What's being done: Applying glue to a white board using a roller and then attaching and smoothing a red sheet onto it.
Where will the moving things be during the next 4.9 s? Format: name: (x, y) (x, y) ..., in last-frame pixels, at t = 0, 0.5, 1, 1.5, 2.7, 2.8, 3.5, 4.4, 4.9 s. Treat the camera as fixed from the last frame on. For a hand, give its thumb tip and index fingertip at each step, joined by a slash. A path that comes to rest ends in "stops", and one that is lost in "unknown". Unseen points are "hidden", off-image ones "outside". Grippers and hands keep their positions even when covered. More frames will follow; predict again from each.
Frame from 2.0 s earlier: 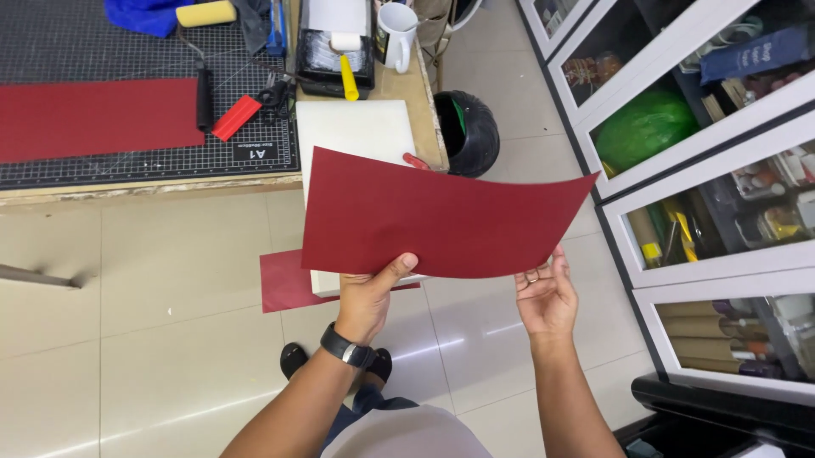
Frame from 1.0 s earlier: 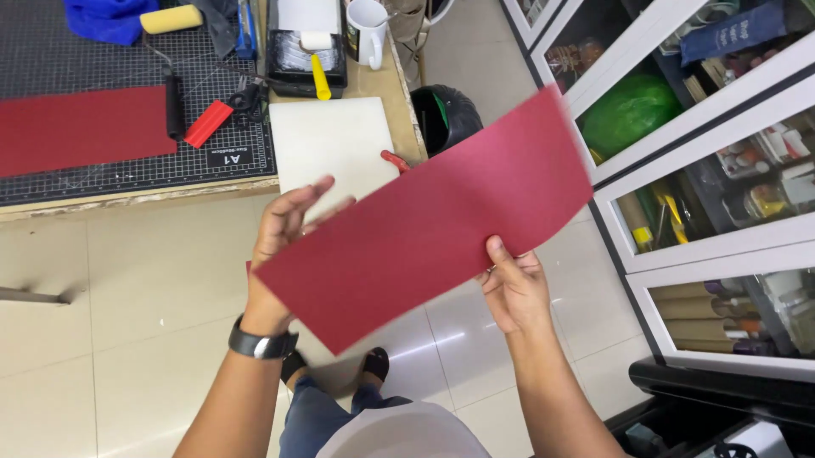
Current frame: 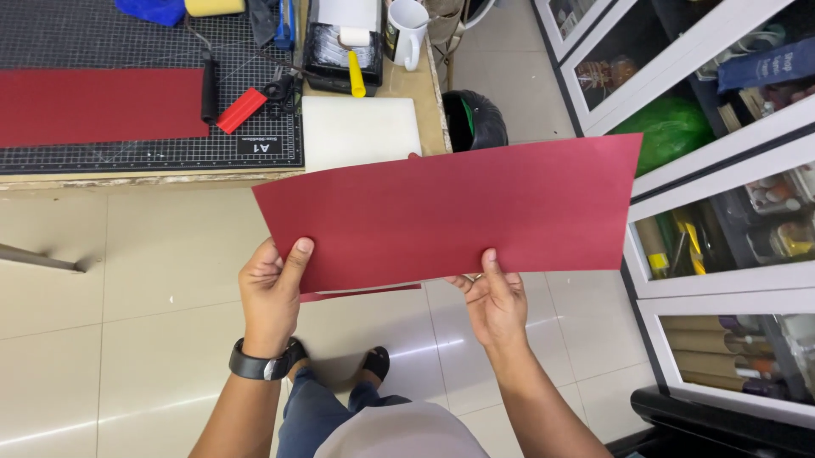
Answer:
long red paper sheet: (452, 215) (466, 219) (423, 247) (403, 244) (392, 247) (394, 247) (410, 256) (360, 265) (383, 242)
left hand: (300, 240)/(303, 233) (315, 262)/(317, 253) (280, 258)/(285, 263) (259, 263)/(266, 283) (298, 279)/(280, 246) (300, 277)/(283, 249) (297, 273)/(296, 263) (242, 264)/(243, 270) (210, 262)/(245, 242)
right hand: (490, 264)/(487, 249) (496, 246)/(498, 230) (551, 264)/(530, 224) (499, 258)/(508, 232) (462, 263)/(473, 256) (462, 265)/(474, 257) (475, 260)/(488, 245) (461, 276)/(464, 254) (469, 255)/(478, 236)

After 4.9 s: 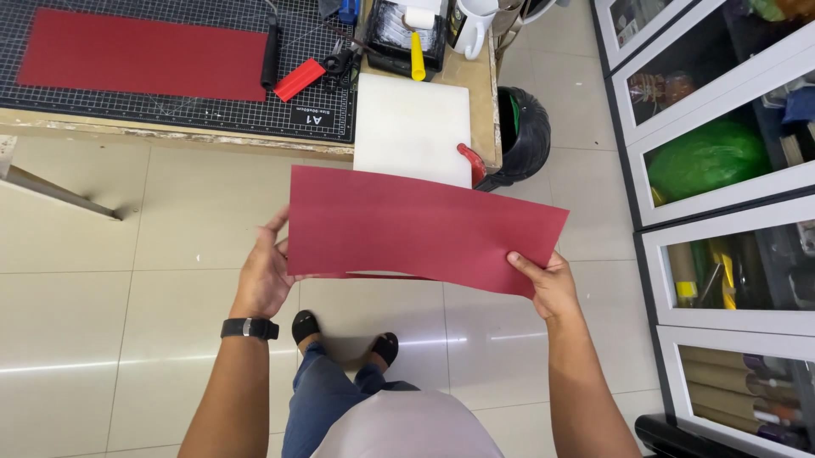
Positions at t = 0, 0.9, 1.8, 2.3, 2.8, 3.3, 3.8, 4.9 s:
long red paper sheet: (423, 229) (440, 205) (456, 235) (451, 237) (447, 238) stops
left hand: (259, 226)/(290, 210) (352, 239)/(345, 224) (346, 256)/(343, 252) (344, 258)/(342, 254) (342, 258)/(341, 253) (341, 258)/(341, 255) (341, 258)/(342, 255) (355, 269)/(331, 255)
right hand: (509, 253)/(521, 236) (480, 233)/(484, 224) (480, 255)/(504, 254) (483, 259)/(503, 258) (490, 258)/(503, 260) (492, 258)/(503, 259) (491, 257)/(501, 260) (479, 268)/(481, 277)

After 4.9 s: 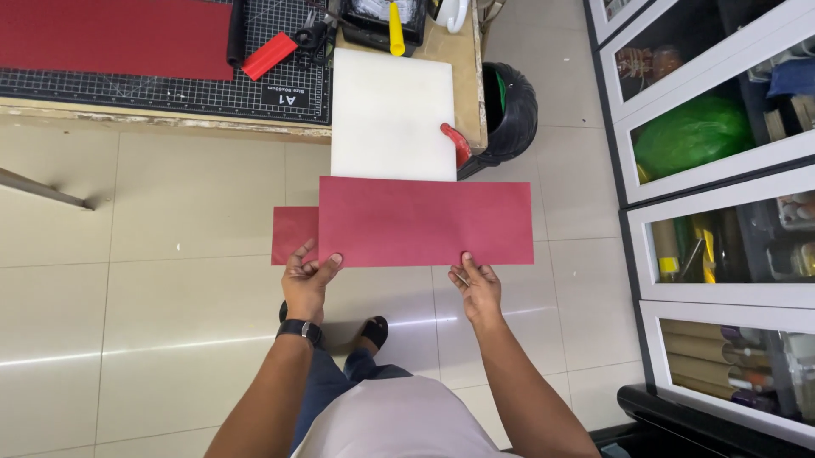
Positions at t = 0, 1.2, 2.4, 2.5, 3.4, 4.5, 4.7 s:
red plastic squeegee: (269, 56) (269, 56) (348, 209) (345, 221) (327, 186) (330, 183) (334, 230)
left hand: (337, 257)/(313, 244) (343, 230)/(329, 229) (327, 220)/(328, 223) (325, 220)/(329, 222) (299, 207)/(325, 221) (322, 196)/(328, 196) (312, 187)/(326, 198)
right hand: (465, 253)/(468, 262) (386, 142)/(389, 151) (346, 220)/(349, 191) (345, 232)/(345, 212) (332, 193)/(333, 182) (338, 190)/(339, 181) (342, 229)/(342, 220)

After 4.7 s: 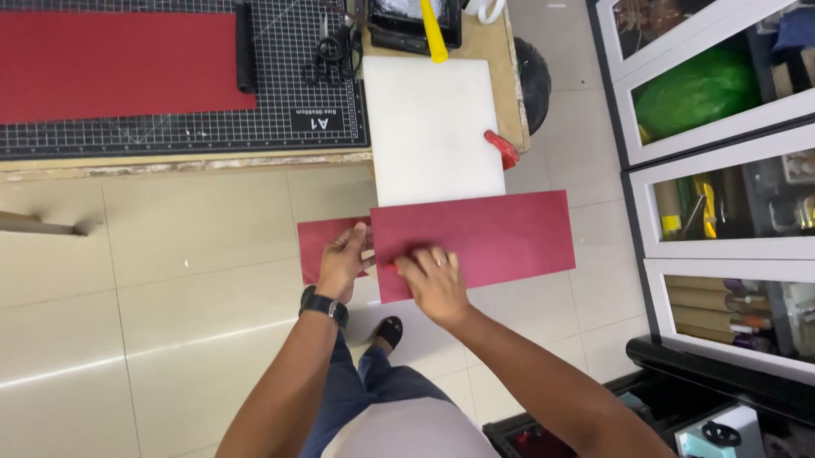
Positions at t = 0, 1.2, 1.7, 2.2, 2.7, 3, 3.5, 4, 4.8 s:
long red paper sheet: (474, 243) (475, 246) (476, 244) (475, 243) (468, 244) (466, 245) (436, 249) (448, 244) (444, 246)
red plastic squeegee: (392, 266) hidden (389, 207) (441, 224) (401, 229) (522, 226) (516, 271) (368, 277) (413, 243)
left hand: (363, 222)/(375, 229) (369, 230)/(378, 238) (366, 244)/(370, 229) (403, 289)/(388, 221) (392, 291)/(379, 226) (396, 295)/(383, 224) (387, 295)/(379, 229) (362, 272)/(361, 243) (377, 296)/(364, 233)
right hand: (400, 263)/(398, 253) (397, 283)/(389, 274) (390, 217)/(393, 201) (441, 232)/(454, 224) (402, 240)/(412, 215) (516, 237)/(537, 226) (505, 285)/(521, 269) (374, 306)/(380, 267) (416, 267)/(421, 251)

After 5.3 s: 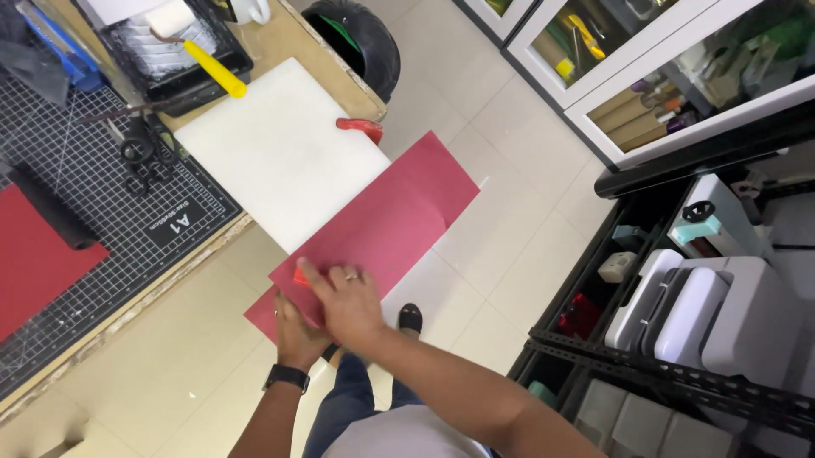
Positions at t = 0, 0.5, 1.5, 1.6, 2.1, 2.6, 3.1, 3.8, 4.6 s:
long red paper sheet: (376, 232) (373, 234) (350, 241) (351, 252) (354, 255) (371, 240) (373, 243) (375, 244) (384, 232)
red plastic squeegee: (303, 275) (347, 269) (451, 208) (442, 211) (432, 208) (410, 193) (375, 197) (349, 230) (335, 260)
left hand: (344, 323)/(298, 284) (343, 320)/(293, 277) (420, 202)/(424, 193) (421, 193)/(420, 192) (415, 184)/(413, 186) (413, 260)/(399, 225) (350, 339)/(272, 306) (363, 312)/(294, 274) (356, 296)/(300, 264)
right hand: (326, 299)/(303, 263) (377, 286)/(351, 255) (451, 219)/(449, 200) (449, 215)/(445, 205) (440, 209)/(443, 205) (418, 192)/(410, 185) (384, 190)/(379, 186) (358, 226)/(353, 220) (351, 253)/(341, 250)

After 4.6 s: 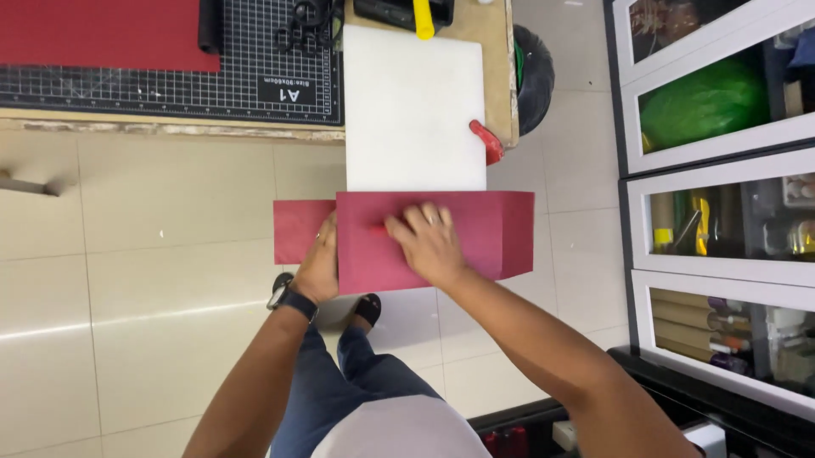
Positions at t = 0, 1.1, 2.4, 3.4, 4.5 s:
red plastic squeegee: (378, 229) (406, 203) (362, 213) (402, 250) (345, 236)
left hand: (367, 272)/(347, 208) (360, 274)/(341, 214) (348, 278)/(347, 210) (336, 239)/(342, 239) (340, 243)/(340, 234)
right hand: (396, 235)/(389, 226) (415, 212)/(414, 199) (364, 229)/(369, 198) (402, 266)/(411, 237) (352, 243)/(354, 230)

